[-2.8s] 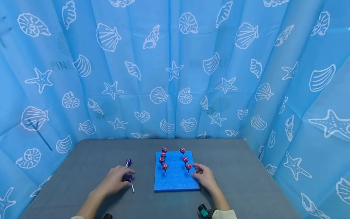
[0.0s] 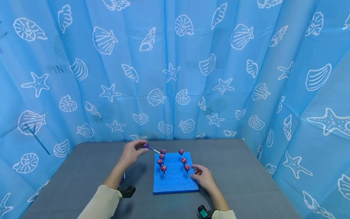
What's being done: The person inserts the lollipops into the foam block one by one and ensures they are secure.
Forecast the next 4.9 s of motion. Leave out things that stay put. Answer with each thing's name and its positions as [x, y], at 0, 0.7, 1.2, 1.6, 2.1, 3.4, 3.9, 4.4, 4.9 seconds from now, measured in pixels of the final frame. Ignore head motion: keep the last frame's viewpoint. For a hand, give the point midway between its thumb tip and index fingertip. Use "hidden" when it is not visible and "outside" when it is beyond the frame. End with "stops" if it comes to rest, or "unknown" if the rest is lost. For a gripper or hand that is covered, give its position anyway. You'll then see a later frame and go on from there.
purple and red lollipop: [147, 147] [163, 146] [167, 148] [167, 150] stops
left hand: [151, 146] [168, 144] [173, 148] [173, 150] [174, 150] [174, 152] [171, 148] [158, 152] [146, 163]

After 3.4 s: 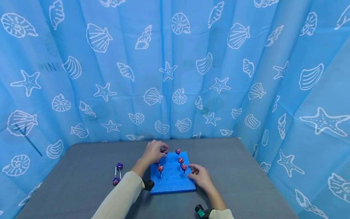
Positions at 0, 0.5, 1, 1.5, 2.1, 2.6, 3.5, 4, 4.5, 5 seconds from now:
left hand: [171, 152] [168, 148] [155, 152] [143, 163] [128, 172] [123, 170] [123, 166] [125, 165] [124, 165] [126, 160]

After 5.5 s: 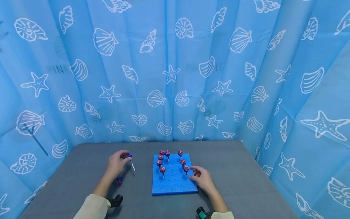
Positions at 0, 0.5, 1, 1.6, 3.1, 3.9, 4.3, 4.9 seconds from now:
purple lollipop: [130, 157] [132, 151] [139, 146] [153, 147] [171, 158] [172, 160] stops
left hand: [133, 156] [136, 150] [144, 146] [158, 146] [177, 157] [178, 160] [178, 161] [170, 162]

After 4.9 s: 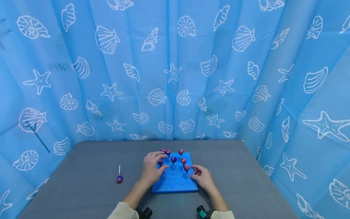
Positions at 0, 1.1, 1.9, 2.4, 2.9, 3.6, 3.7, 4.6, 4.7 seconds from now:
purple and red lollipop: [119, 178] [119, 178] [119, 178] [120, 179] [121, 180] [129, 175] [130, 175] [141, 160] [141, 159]
left hand: [171, 161] [147, 175] [132, 182] [129, 182] [128, 182] [136, 176] [138, 176] [148, 161] [149, 160]

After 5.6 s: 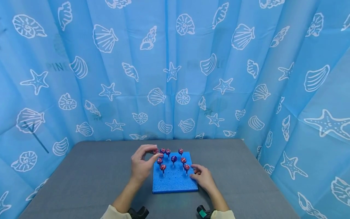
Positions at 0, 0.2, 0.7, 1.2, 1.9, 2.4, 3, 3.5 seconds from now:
purple and red lollipop: [156, 151] [160, 153] [167, 156] [168, 158] [171, 161] [172, 162] [173, 165] [173, 165]
left hand: [162, 152] [166, 153] [172, 156] [174, 157] [178, 159] [178, 161] stops

